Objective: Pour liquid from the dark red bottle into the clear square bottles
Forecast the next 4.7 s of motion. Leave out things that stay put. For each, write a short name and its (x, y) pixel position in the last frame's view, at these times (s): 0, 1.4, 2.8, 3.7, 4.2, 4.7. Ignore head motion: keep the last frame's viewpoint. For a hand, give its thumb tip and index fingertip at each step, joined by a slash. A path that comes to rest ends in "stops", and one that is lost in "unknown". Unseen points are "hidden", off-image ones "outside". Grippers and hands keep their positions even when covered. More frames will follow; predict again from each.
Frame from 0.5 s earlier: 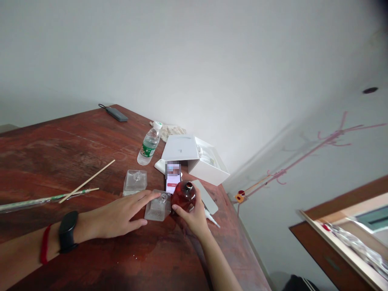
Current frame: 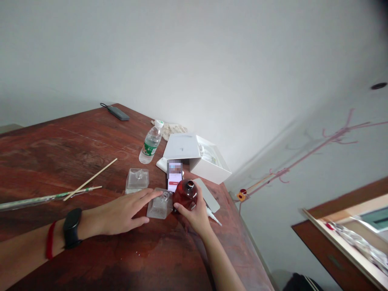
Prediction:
left hand: (145, 219)/(164, 194) (145, 219)/(164, 194) (147, 217)/(163, 197) (151, 213)/(158, 195) (152, 213)/(159, 188) (154, 214)/(161, 193)

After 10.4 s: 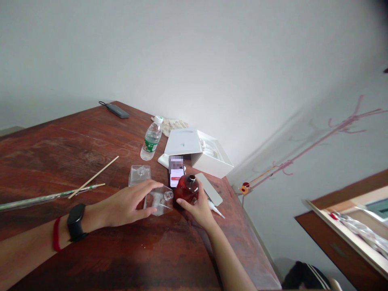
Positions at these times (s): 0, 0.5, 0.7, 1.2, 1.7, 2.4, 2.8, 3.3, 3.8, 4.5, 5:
dark red bottle: (187, 189) (187, 189) (187, 189) (187, 188) (188, 189) (188, 189) (188, 189) (187, 189) (187, 189) (187, 188) (195, 186)
right hand: (177, 200)/(189, 176) (177, 200)/(189, 177) (177, 200)/(189, 177) (177, 200)/(189, 176) (177, 200)/(189, 176) (177, 201)/(190, 177) (177, 201)/(190, 177) (177, 200)/(190, 176) (177, 200)/(190, 176) (176, 200)/(189, 176) (182, 195)/(199, 172)

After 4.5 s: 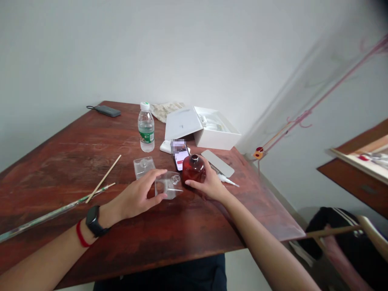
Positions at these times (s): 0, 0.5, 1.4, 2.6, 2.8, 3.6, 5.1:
dark red bottle: (193, 169) (200, 165) (206, 165) (200, 166) (197, 167) (193, 170) (192, 170)
left hand: (165, 194)/(167, 173) (166, 194)/(166, 172) (166, 193)/(166, 171) (165, 200)/(168, 175) (167, 205)/(169, 177) stops
right hand: (185, 183)/(193, 156) (188, 177)/(201, 150) (192, 175)/(208, 150) (190, 175)/(203, 150) (188, 179)/(199, 153) (185, 182)/(195, 155) (184, 182)/(193, 155)

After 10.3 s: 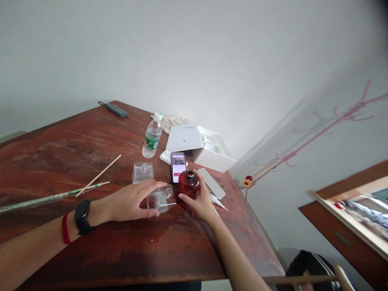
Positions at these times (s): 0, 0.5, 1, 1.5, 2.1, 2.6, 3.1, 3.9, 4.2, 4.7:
left hand: (161, 214)/(167, 186) (161, 212)/(166, 183) (161, 210)/(163, 179) (161, 211)/(164, 181) stops
right hand: (180, 194)/(192, 170) (185, 194)/(189, 173) (189, 192)/(184, 177) (190, 192)/(184, 177) (194, 193)/(184, 177) (195, 192)/(184, 177) (196, 192)/(183, 178) (194, 191)/(182, 179) stops

